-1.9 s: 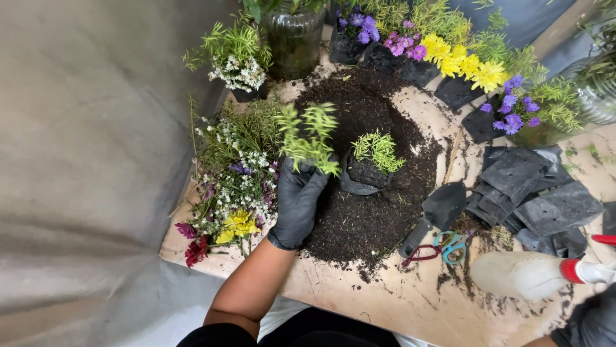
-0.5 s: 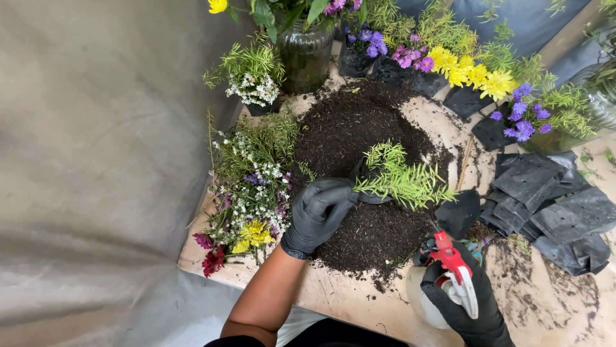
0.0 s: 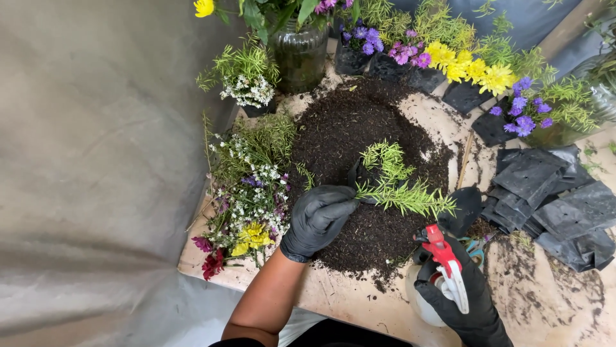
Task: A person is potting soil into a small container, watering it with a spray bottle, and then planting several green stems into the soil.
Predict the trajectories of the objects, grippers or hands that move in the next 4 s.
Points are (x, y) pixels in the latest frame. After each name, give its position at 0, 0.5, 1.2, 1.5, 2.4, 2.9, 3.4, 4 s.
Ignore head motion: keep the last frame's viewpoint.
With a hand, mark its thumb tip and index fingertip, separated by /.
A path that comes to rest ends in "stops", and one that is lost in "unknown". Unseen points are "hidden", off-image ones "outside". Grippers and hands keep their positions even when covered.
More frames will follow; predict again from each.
green leafy stem: (404, 198) (404, 190) (394, 167) (387, 157) (392, 170) (390, 169) stops
left hand: (353, 200)/(352, 201) (353, 200)/(345, 194) (350, 192)/(336, 177) (349, 192)/(335, 165) (344, 192)/(323, 176) (342, 191)/(322, 176) (340, 190)/(319, 173) (329, 183)/(312, 165)
right hand: (423, 283)/(443, 240) (422, 285)/(442, 241) (420, 292)/(439, 237) (421, 286)/(445, 238) (400, 288)/(413, 240) (401, 294)/(413, 239) (425, 294)/(432, 243) (430, 296)/(439, 247)

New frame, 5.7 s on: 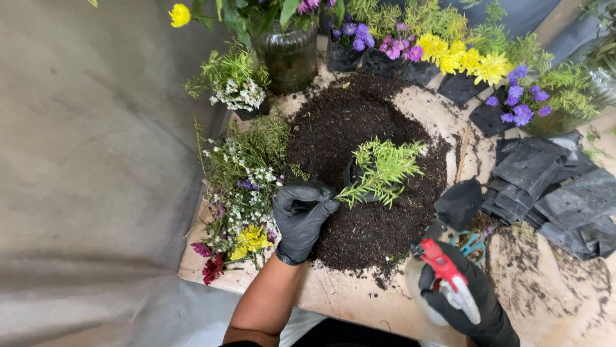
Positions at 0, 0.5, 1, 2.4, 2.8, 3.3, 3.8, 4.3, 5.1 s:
green leafy stem: (383, 173) (383, 172) (396, 179) (488, 182) (432, 204) (440, 209) (465, 205) (448, 212) (464, 204)
left hand: (339, 200)/(318, 192) (341, 199)/(320, 193) (346, 204)/(328, 198) (385, 225)/(385, 209) (391, 225)/(384, 213) (391, 229)/(390, 219) (384, 222)/(385, 212) (389, 226)/(389, 213) (386, 236)/(386, 223)

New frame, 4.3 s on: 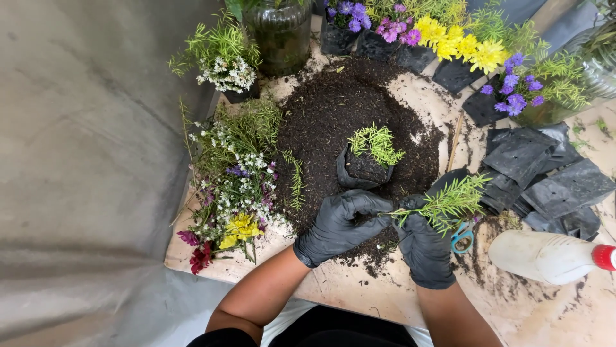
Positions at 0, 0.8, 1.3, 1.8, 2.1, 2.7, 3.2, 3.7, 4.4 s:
green leafy stem: (446, 203) (462, 196) (447, 203) (455, 197) (443, 199) (449, 202) (461, 168) (459, 120) (409, 136)
left hand: (390, 218)/(391, 204) (386, 227)/(387, 214) (391, 223)/(392, 210) (392, 225)/(393, 207) (388, 214)/(392, 206) (387, 213)/(390, 208) (378, 201)/(382, 194) (334, 189)/(349, 189) (321, 172)/(330, 162)
right hand: (411, 223)/(416, 204) (431, 210)/(434, 196) (412, 216)/(435, 195) (423, 210)/(436, 193) (413, 217)/(419, 197) (442, 201)/(452, 186) (452, 167)/(466, 153) (438, 124)/(461, 103) (380, 143)/(397, 125)

